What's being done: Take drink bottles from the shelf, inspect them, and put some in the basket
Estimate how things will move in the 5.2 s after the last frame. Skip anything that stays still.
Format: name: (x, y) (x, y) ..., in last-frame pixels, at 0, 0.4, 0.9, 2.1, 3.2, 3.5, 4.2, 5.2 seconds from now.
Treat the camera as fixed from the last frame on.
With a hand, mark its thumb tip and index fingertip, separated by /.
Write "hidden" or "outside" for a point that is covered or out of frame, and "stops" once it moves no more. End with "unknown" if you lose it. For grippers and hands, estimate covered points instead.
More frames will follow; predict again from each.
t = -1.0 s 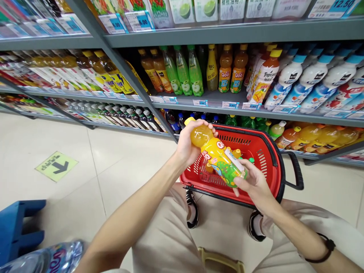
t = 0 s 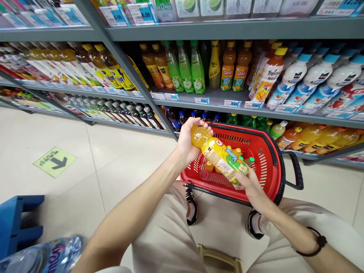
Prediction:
Qoo orange juice bottle: (220, 155) (220, 157) (221, 157) (219, 152) (219, 151) (220, 152) (224, 151) (201, 155)
left hand: (201, 118)/(200, 124) (204, 118)/(203, 126) (204, 120)/(205, 125) (202, 119)/(202, 124) (201, 116)/(202, 123) (204, 118)/(201, 125) (206, 119)/(203, 125) (207, 149)/(197, 149)
right hand: (234, 170)/(229, 164) (235, 173)/(234, 178) (247, 164)/(224, 191) (227, 176)/(230, 169) (241, 158)/(225, 180) (232, 169)/(228, 158) (250, 155)/(233, 186) (231, 167)/(234, 167)

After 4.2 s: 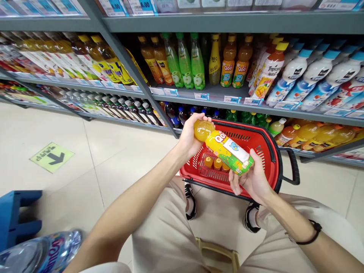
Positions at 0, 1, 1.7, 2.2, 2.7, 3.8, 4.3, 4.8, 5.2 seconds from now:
Qoo orange juice bottle: (223, 147) (201, 151) (199, 160) stops
Tropicana bottle with yellow cap: (270, 72) (270, 72) (270, 72) (270, 72) (270, 72) (264, 78) (270, 76) (280, 73) (242, 135)
left hand: (205, 113)/(202, 119) (206, 145)/(196, 144) (207, 160)/(204, 158) unknown
right hand: (249, 149)/(231, 179) (230, 162)/(233, 163) (238, 168)/(241, 157) (248, 180)/(250, 173) (247, 185)/(247, 177) (262, 62)/(277, 46) unknown

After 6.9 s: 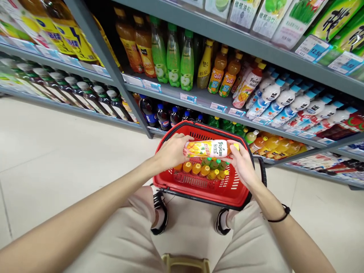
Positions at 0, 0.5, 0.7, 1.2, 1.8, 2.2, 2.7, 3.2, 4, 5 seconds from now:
Tropicana bottle with yellow cap: (210, 149) (209, 152) (208, 154) (209, 154) (207, 155) (212, 154) (214, 152) (213, 151) (210, 155) (210, 157)
left hand: (188, 157)/(193, 142) (185, 158)/(191, 146) (187, 161)/(191, 150) (191, 161)/(193, 146) (200, 155)/(191, 160) (204, 165)/(200, 154) (207, 163)/(201, 151) (203, 162)/(201, 148) (196, 165)/(200, 154) (198, 169)/(206, 157)
right hand: (230, 144)/(228, 142) (228, 150)/(227, 146) (227, 154)/(225, 147) (228, 155)/(226, 145) (233, 146)/(232, 150) (239, 142)/(238, 152) (241, 143)/(240, 152) (240, 144)/(237, 149) (225, 158)/(230, 153) (225, 158)/(228, 152)

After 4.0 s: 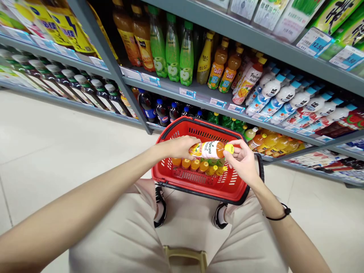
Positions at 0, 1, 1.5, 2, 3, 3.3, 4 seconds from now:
Tropicana bottle with yellow cap: (208, 149) (208, 152) (208, 152) (208, 152) (210, 154) (209, 152) (221, 143)
left hand: (195, 160)/(198, 149) (196, 164)/(204, 152) (196, 164)/(203, 154) (197, 165)/(201, 155) (207, 150)/(207, 159) (204, 145)/(204, 155) (210, 154)/(206, 138)
right hand: (223, 152)/(228, 147) (223, 151)/(227, 146) (222, 152)/(225, 146) (223, 151)/(226, 146) (249, 136)/(247, 145) (248, 140)/(242, 138) (258, 143)/(244, 131)

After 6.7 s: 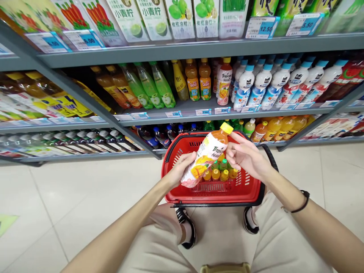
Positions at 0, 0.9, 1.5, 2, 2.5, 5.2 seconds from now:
Tropicana bottle with yellow cap: (206, 156) (215, 161) (214, 164) (214, 166) (215, 164) (211, 166)
left hand: (196, 153)/(202, 163) (211, 160)/(222, 169) (211, 158)/(227, 168) (210, 157)/(222, 179) (220, 183)/(218, 171) (213, 162)/(209, 162)
right hand: (234, 146)/(228, 135) (223, 141)/(222, 146) (223, 143)/(222, 147) (221, 145)/(221, 150) (221, 147)/(223, 147) (239, 183)/(233, 175)

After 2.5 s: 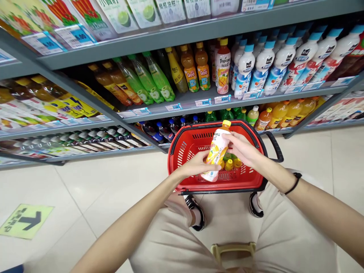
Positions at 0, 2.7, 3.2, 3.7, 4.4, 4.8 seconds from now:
Tropicana bottle with yellow cap: (223, 67) (223, 67) (223, 67) (223, 72) (216, 95) (210, 154)
left hand: (222, 170)/(221, 159) (217, 152)/(213, 152) (214, 102)/(216, 106) (229, 65)/(220, 56) (237, 62)/(218, 68) (211, 135)/(199, 127)
right hand: (221, 135)/(224, 136) (243, 170)/(236, 163) (238, 176)/(231, 169) (236, 175)/(231, 168) (226, 137)/(218, 146) (217, 147)/(203, 159)

